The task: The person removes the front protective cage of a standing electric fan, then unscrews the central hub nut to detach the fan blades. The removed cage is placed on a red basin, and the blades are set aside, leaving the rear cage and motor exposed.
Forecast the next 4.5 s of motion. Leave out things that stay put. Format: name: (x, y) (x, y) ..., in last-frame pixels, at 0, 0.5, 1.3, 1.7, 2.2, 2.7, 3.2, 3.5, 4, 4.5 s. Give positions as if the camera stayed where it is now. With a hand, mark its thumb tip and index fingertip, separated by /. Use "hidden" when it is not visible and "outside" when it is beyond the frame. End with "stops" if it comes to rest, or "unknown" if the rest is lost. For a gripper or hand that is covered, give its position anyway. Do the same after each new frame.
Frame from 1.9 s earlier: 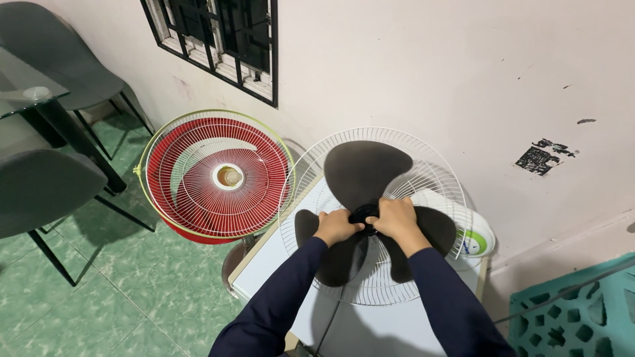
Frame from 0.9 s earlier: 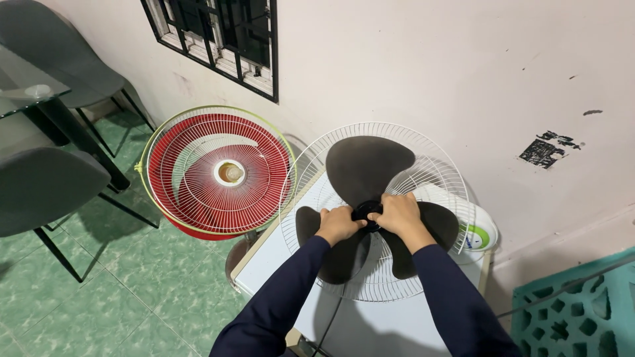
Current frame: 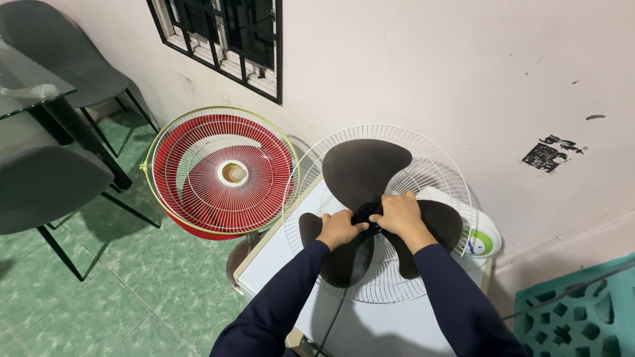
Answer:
right hand: (370, 221)/(385, 211) (371, 220)/(385, 210) (383, 221)/(385, 210) stops

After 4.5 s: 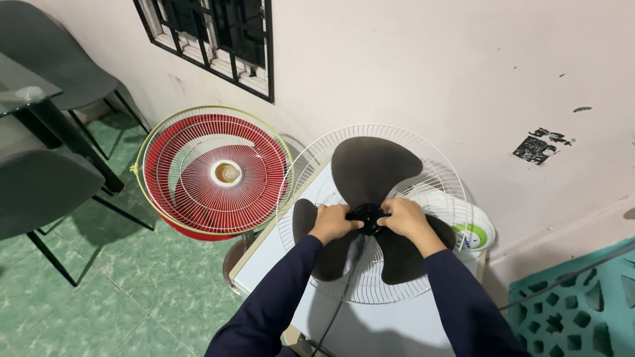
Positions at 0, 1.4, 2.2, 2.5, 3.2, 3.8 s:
black three-blade fan propeller: (369, 219) (368, 220) (371, 220) (363, 219) (266, 164) (230, 166)
left hand: (361, 227)/(349, 221) (363, 229)/(350, 221) (367, 231)/(349, 230) (358, 228)/(342, 224) (269, 184)/(244, 153) (223, 183)/(214, 159)
right hand: (378, 223)/(382, 208) (382, 221)/(383, 209) (383, 218)/(382, 206) (376, 216)/(376, 203) (286, 170)/(294, 158) (247, 175)/(254, 173)

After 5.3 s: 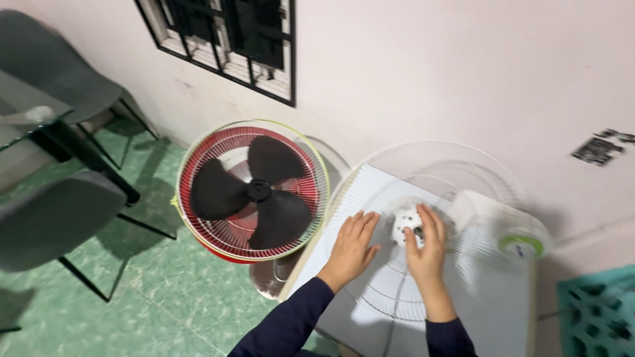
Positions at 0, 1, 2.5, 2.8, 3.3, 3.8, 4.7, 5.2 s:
white plastic cage lock nut: (418, 233) (404, 230) (404, 234) (406, 231) (404, 233) (405, 234) (396, 236) (397, 237)
left hand: (378, 248)/(376, 215) (398, 239)/(411, 218) (413, 242)/(399, 222) (398, 239)/(414, 221) (405, 242)/(400, 221) (402, 244)/(407, 220) (396, 247)/(393, 227) (405, 248)/(389, 229)
right hand: (407, 228)/(419, 207) (424, 261)/(429, 232) (424, 263)/(429, 230) (424, 262)/(429, 232) (423, 263)/(429, 233) (422, 263)/(428, 234) (418, 265)/(420, 235) (417, 265)/(420, 235)

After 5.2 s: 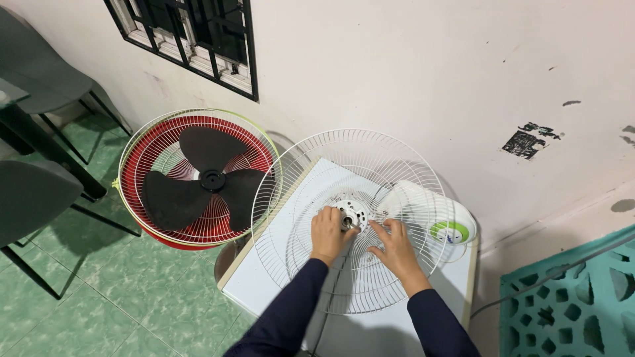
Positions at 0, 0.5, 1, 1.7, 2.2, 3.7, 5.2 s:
left hand: (357, 233)/(342, 215) (340, 231)/(355, 212) (359, 228)/(342, 218) (261, 212)/(250, 199) (258, 211)/(251, 198) (257, 216)/(256, 214) (258, 216)/(257, 214)
right hand: (368, 251)/(371, 221) (368, 250)/(370, 221) (368, 250)/(370, 221) (335, 230)/(355, 214) (345, 231)/(345, 211) (334, 226)/(352, 209) (347, 228)/(342, 209)

